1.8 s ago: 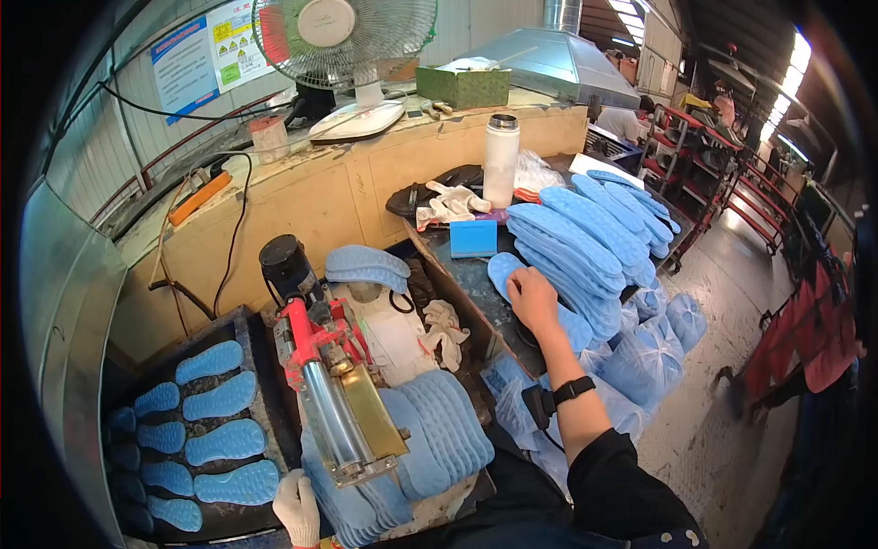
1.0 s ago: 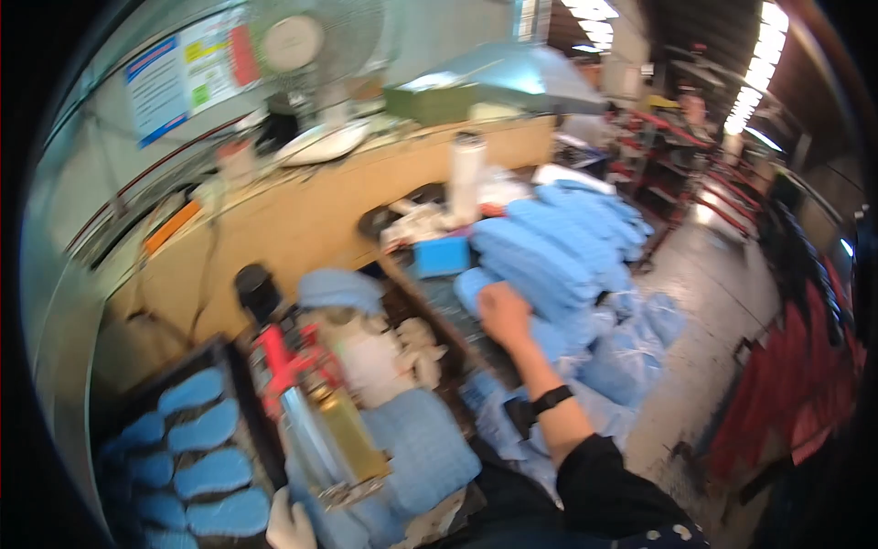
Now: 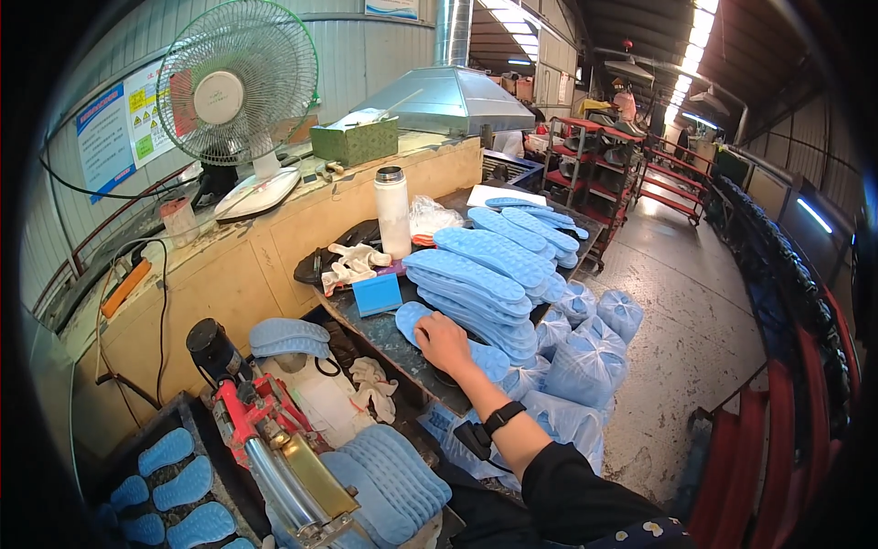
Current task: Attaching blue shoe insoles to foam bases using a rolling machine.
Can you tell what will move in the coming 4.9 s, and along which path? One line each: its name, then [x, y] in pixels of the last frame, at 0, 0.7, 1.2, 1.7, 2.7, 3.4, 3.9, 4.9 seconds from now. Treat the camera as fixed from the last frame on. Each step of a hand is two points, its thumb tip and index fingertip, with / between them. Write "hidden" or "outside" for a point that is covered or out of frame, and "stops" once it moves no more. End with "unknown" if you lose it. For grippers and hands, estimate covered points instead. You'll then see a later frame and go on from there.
left hand: outside/[270, 539] outside/[271, 538] outside/[271, 538] [282, 548]/[272, 537] [290, 546]/[281, 538] outside/[277, 541] [285, 548]/[278, 540] outside
right hand: [417, 330]/[421, 330] [418, 330]/[421, 329] [418, 330]/[422, 330] [420, 329]/[424, 329] [435, 315]/[436, 315] [427, 327]/[432, 327] stops

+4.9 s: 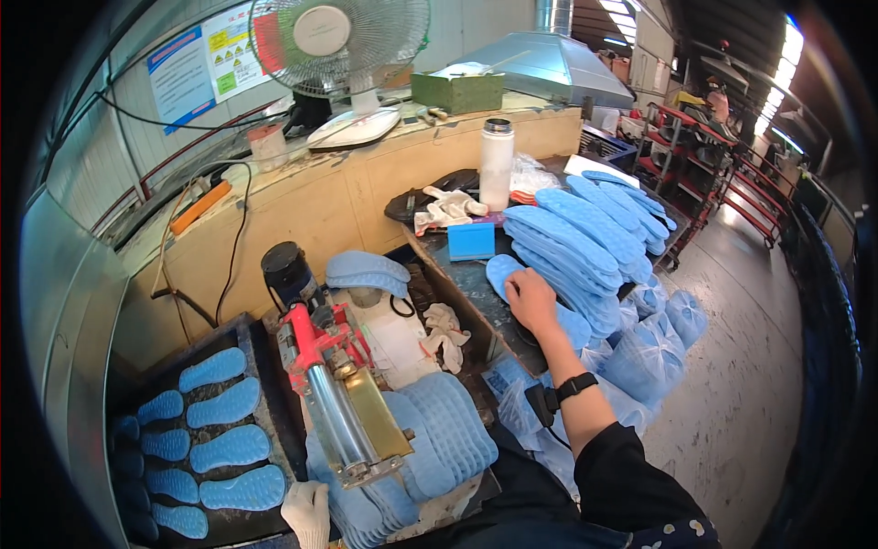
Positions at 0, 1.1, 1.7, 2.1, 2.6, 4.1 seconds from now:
right hand: [511, 284]/[515, 285] [556, 256]/[571, 226] [577, 245]/[589, 219] [562, 261]/[568, 231] [585, 247]/[580, 215] [575, 257]/[591, 235]

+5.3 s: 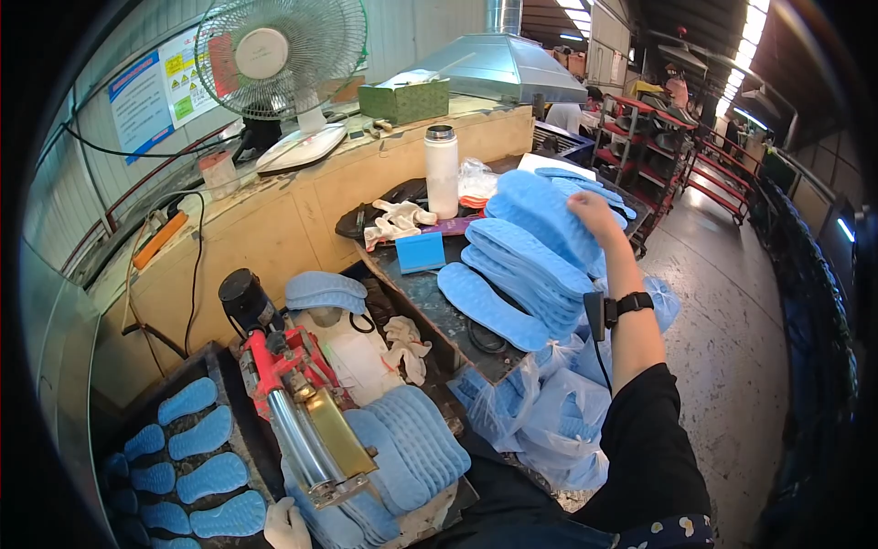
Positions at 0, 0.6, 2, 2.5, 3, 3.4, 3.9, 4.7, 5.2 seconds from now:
blue textured insole: [550, 213] [541, 230] hidden hidden hidden hidden hidden hidden [527, 247]
left hand: [294, 509]/[290, 501] [292, 509]/[290, 502] [303, 497]/[301, 491] [300, 496]/[299, 492] [303, 493]/[304, 496] [303, 491]/[305, 497] [302, 491]/[304, 497] [302, 497]/[302, 502] [301, 502]/[300, 501]
right hand: [565, 203]/[567, 203] [542, 236]/[560, 233] unknown

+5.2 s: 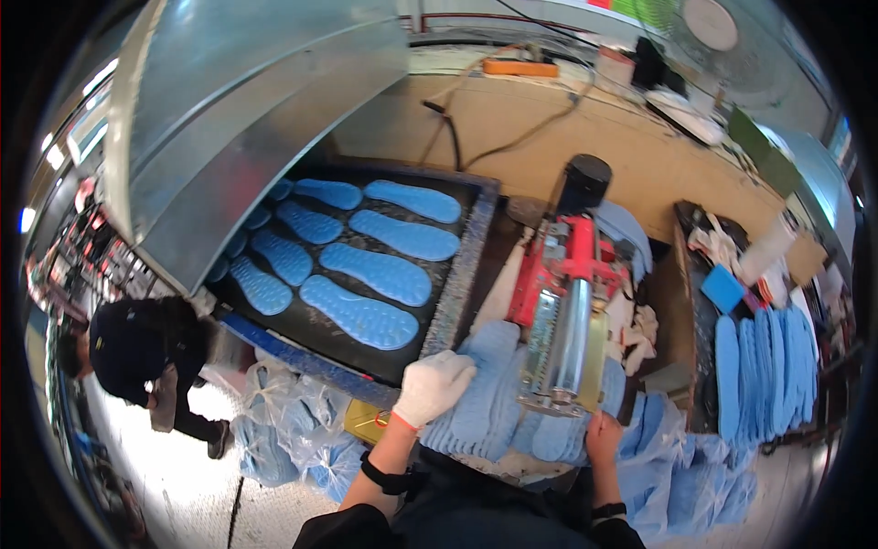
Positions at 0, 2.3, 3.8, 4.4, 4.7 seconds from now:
blue insole with yellowish marks: hidden [525, 435] [479, 383] [501, 339] [492, 364]
left hand: [471, 369]/[468, 367] [502, 431]/[498, 400] [482, 356]/[493, 336] [503, 330]/[505, 304] [497, 365]/[495, 335]
right hand: [596, 412]/[594, 424] [543, 418]/[538, 412] [561, 395]/[567, 389] stops

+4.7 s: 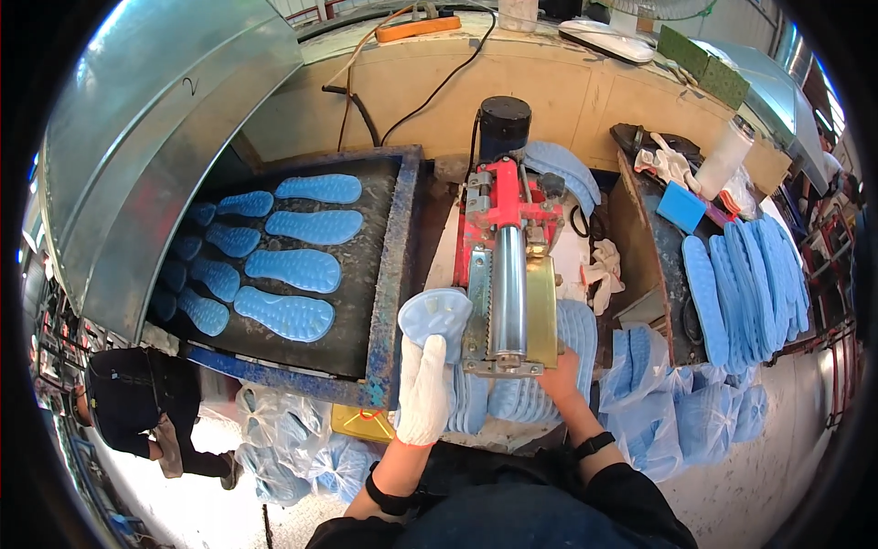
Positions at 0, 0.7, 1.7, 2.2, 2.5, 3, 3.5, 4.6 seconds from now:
blue insole with yellowish marks: [435, 338] [419, 315] [422, 322] [412, 318] [431, 307] [415, 354] [433, 300] [400, 373]
left hand: [439, 338]/[433, 306] [411, 332]/[408, 302] [392, 321]/[410, 295] [427, 338]/[417, 307] [427, 321]/[416, 290] [435, 368]/[433, 337] [429, 339]/[426, 309] [413, 398]/[400, 362]
right hand: [532, 355]/[535, 344] [531, 356]/[536, 348] [533, 355]/[536, 347] [532, 352]/[535, 346] [533, 353]/[537, 345] [531, 354]/[536, 346] [531, 355]/[536, 348] [466, 425]/[463, 409]

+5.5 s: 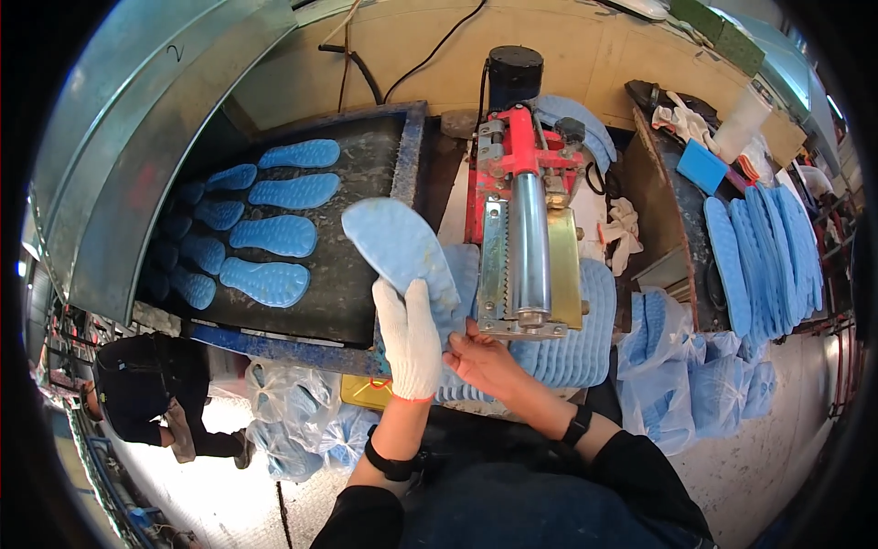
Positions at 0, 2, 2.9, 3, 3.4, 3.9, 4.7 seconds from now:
blue insole with yellowish marks: [413, 266] [381, 328] [380, 365] [379, 368] [398, 353] [402, 346] [497, 399]
left hand: [415, 285]/[414, 279] [390, 360]/[391, 340] [402, 393]/[402, 379] [402, 394]/[399, 378] [410, 377]/[417, 364] [392, 369]/[410, 345] [485, 407]/[496, 403]
right hand: [458, 338]/[462, 333] [435, 375]/[431, 364] [452, 389]/[455, 381] [448, 396]/[452, 386] [463, 395]/[468, 384] [469, 382]/[472, 378] [550, 435]/[464, 368]

